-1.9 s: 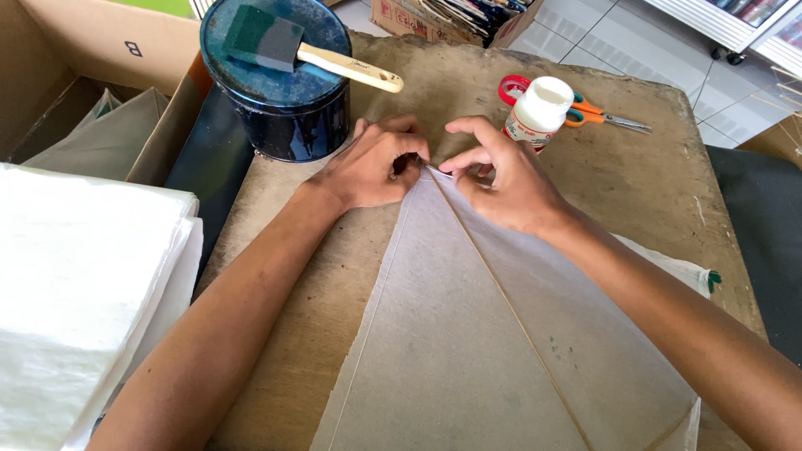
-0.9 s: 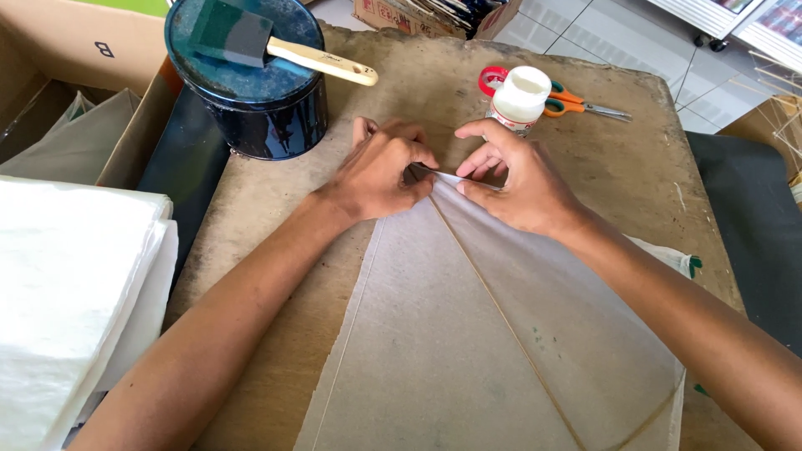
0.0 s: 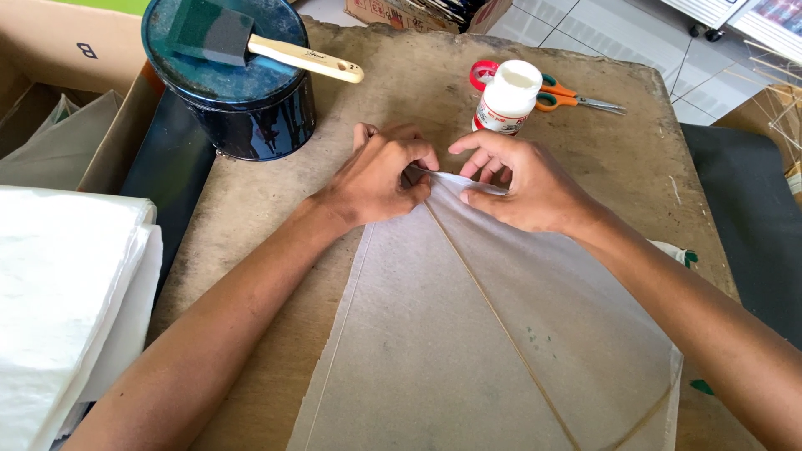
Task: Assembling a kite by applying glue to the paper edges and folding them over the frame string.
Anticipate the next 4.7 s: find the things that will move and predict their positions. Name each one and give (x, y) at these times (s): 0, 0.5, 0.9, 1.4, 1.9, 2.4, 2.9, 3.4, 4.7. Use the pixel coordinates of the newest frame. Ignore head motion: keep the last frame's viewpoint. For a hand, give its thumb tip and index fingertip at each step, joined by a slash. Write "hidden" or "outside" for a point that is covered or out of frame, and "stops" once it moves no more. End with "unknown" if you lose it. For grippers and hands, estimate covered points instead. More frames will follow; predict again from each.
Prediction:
left hand: (427, 182)/(432, 174) (426, 188)/(440, 181) (425, 192)/(440, 185) (431, 199)/(424, 203) (423, 201)/(412, 201) (430, 213)/(428, 200) (491, 223)/(495, 193) (532, 219)/(536, 208) (542, 210)/(557, 203)
right hand: (468, 199)/(451, 154) (470, 202)/(452, 158) (472, 201)/(453, 161) (481, 207)/(456, 167) (476, 208)/(443, 153) (508, 222)/(493, 158) (594, 243)/(596, 183) (593, 226)/(594, 181) (608, 231)/(599, 185)

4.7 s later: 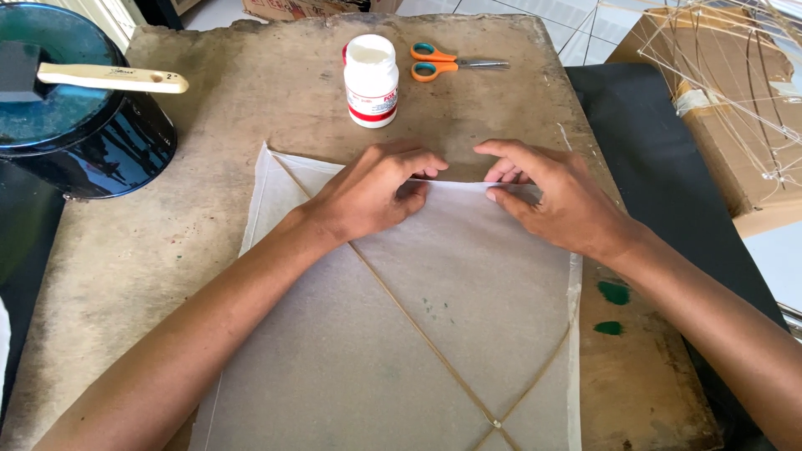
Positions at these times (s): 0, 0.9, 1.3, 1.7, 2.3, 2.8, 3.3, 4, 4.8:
left hand: (427, 186)/(439, 176) (400, 192)/(421, 180) (395, 193)/(414, 176) (398, 189)/(412, 183) (396, 191)/(411, 189) (421, 215)/(453, 185) (445, 228)/(477, 205) (357, 224)/(388, 193) (322, 204)/(352, 173)
right hand: (493, 193)/(474, 150) (533, 201)/(508, 159) (540, 201)/(519, 166) (538, 198)/(515, 178) (541, 201)/(510, 188) (545, 202)/(501, 180) (530, 213)/(501, 150) (513, 222)/(475, 190) (517, 222)/(481, 199)

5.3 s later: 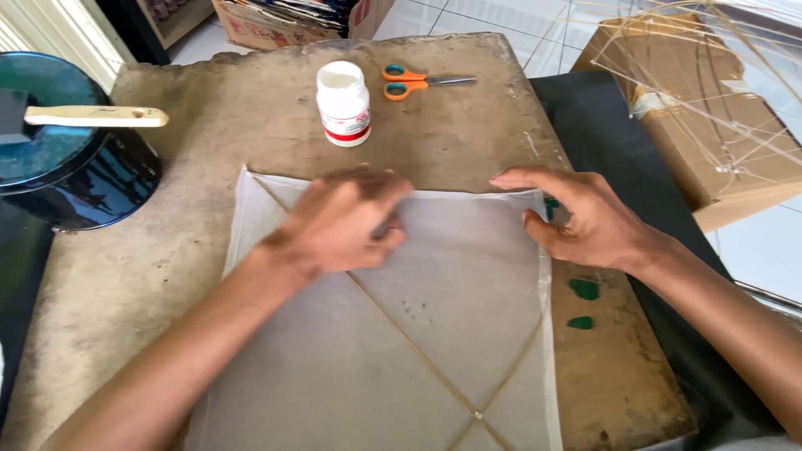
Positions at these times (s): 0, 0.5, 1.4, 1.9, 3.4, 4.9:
left hand: (390, 224)/(404, 197) (489, 206)/(487, 195) (489, 203)/(481, 206) (490, 216)/(484, 215) (477, 222)/(465, 213) (494, 227)/(511, 212)
right hand: (526, 214)/(497, 176) (533, 203)/(516, 165) (539, 202)/(511, 168) (553, 212)/(511, 175) (558, 215)/(540, 149) (569, 209)/(557, 134)

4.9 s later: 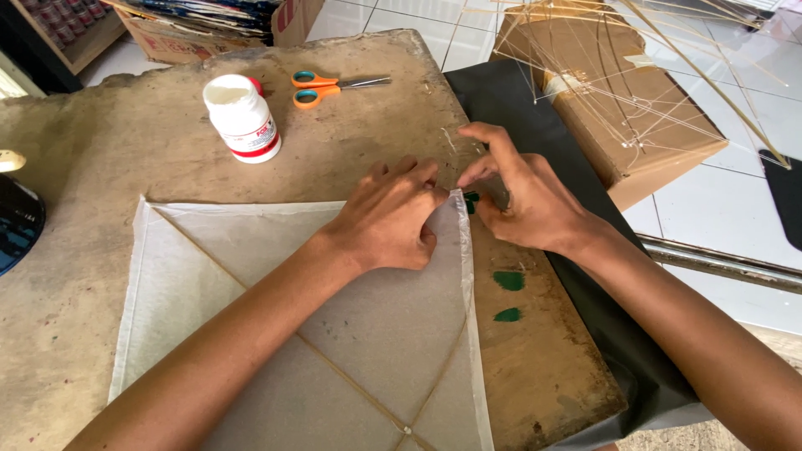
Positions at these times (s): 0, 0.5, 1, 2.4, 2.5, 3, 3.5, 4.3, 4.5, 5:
white paper kite with bamboo frame: (318, 336) (317, 334) (315, 334) (321, 340) (325, 343) (329, 342) stops
left hand: (416, 229)/(433, 210) (417, 229)/(427, 218) (408, 226)/(425, 219) (358, 248)/(347, 227) (346, 251)/(336, 232) (289, 247)/(284, 251) (254, 270)/(240, 258) (216, 253)/(193, 229) (217, 255)/(189, 225) (210, 254)/(175, 216)
right hand: (486, 201)/(460, 129) (485, 203)/(450, 146) (484, 197)/(446, 153) (439, 223)/(411, 195) (434, 224)/(412, 198) (358, 206)/(354, 193) (314, 218)/(307, 206) (266, 218)/(264, 186) (267, 221)/(261, 180) (267, 218)/(255, 173)

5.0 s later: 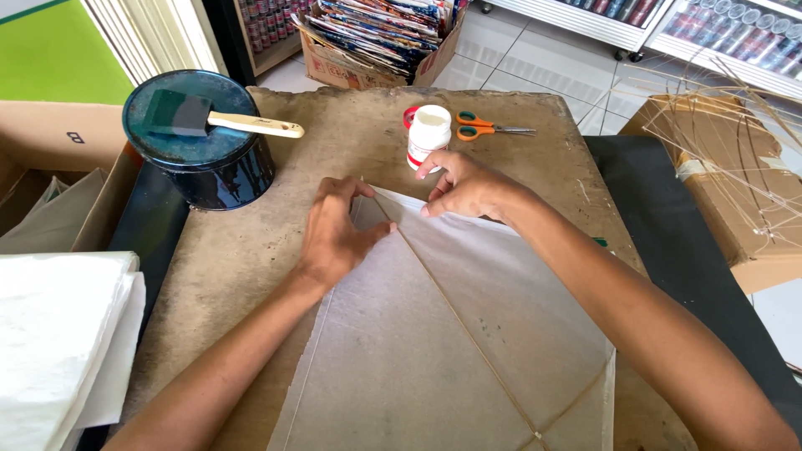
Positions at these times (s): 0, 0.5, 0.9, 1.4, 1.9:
white paper kite with bamboo frame: (454, 333) (459, 325) (466, 322) (461, 322) (482, 335)
left hand: (389, 231)/(373, 197) (395, 208)/(360, 180) (437, 196)/(415, 155) (539, 220)/(544, 169) (483, 227)/(502, 197)
right hand: (423, 217)/(419, 180) (438, 197)/(437, 164) (515, 201)/(508, 154) (589, 196)/(600, 146) (644, 257)/(613, 199)

